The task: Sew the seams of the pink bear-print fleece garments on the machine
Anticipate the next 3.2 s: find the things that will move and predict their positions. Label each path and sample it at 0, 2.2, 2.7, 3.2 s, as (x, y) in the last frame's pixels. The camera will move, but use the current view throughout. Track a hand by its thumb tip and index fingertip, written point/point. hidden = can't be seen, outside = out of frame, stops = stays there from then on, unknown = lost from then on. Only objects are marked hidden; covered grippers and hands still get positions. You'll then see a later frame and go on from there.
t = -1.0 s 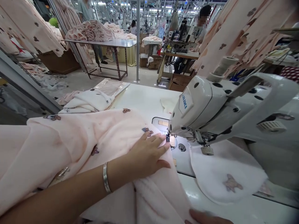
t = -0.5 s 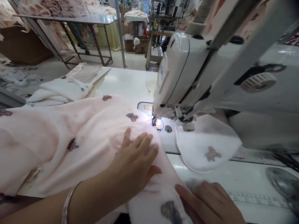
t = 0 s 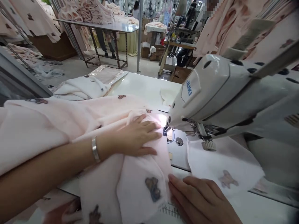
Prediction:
pink bear-print fleece garment: (103, 140) (77, 153) (92, 144) (94, 137)
left hand: (157, 153)/(162, 138) (163, 175)/(163, 141) (167, 172)/(167, 142) (158, 157)/(162, 136)

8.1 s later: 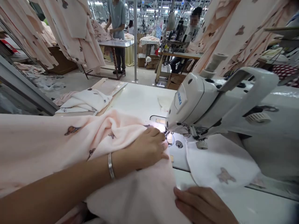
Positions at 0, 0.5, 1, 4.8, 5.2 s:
pink bear-print fleece garment: (103, 149) (103, 152) (100, 147) (91, 163) (89, 158)
left hand: (169, 156)/(166, 145) (169, 195)/(171, 168) (164, 177)/(169, 159) (153, 134)/(157, 134) (149, 164)/(150, 146)

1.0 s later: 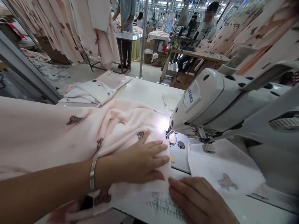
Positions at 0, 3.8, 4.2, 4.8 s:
pink bear-print fleece garment: (100, 140) (91, 154) (90, 149) (90, 148)
left hand: (164, 176)/(170, 159) (156, 132)/(160, 132) (149, 162)/(152, 144) (163, 182)/(165, 161)

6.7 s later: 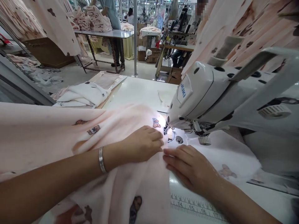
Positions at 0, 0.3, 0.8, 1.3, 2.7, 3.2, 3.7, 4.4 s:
pink bear-print fleece garment: (100, 143) (103, 132) (98, 130) (104, 123) (103, 124) (101, 123) stops
left hand: (163, 149)/(163, 147) (162, 133)/(161, 133) (154, 129)/(160, 126) (161, 113)/(165, 110) (154, 154)/(157, 155) (153, 153)/(160, 153) (156, 151)/(155, 154) (154, 153)/(156, 154)
right hand: (171, 165)/(164, 159) (171, 151)/(166, 145) (166, 153)/(171, 156) unknown

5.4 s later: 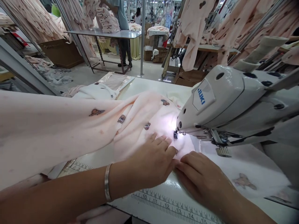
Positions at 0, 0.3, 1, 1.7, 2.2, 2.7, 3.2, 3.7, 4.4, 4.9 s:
pink bear-print fleece garment: (110, 124) (111, 126) (111, 126) (108, 124) (111, 126) (112, 124) (112, 126) (112, 123) (114, 124) (123, 140)
left hand: (175, 159)/(173, 154) (169, 143)/(171, 140) (169, 151)/(172, 143) (174, 115)/(176, 108) (171, 151)/(177, 146) (173, 155)/(176, 148) (172, 142)/(173, 138) (172, 146)/(171, 150) (177, 140)/(171, 142) (154, 157)/(150, 160)
right hand: (179, 169)/(177, 169) (182, 153)/(177, 148) (180, 154)/(179, 156) (182, 154)/(181, 160) (185, 155)/(182, 158) (184, 158)/(182, 161) (177, 155)/(174, 152) (179, 155)/(175, 155) (188, 145)/(184, 138) (184, 158)/(177, 149)

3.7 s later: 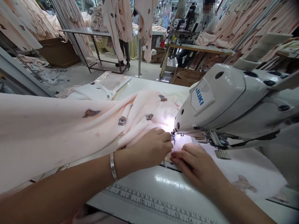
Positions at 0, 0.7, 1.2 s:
pink bear-print fleece garment: (107, 124) (109, 125) (118, 142)
left hand: (169, 148)/(169, 151) (174, 141)/(168, 144) (151, 160)/(147, 163)
right hand: (177, 157)/(173, 157) (185, 146)/(181, 139) (181, 160)/(174, 151)

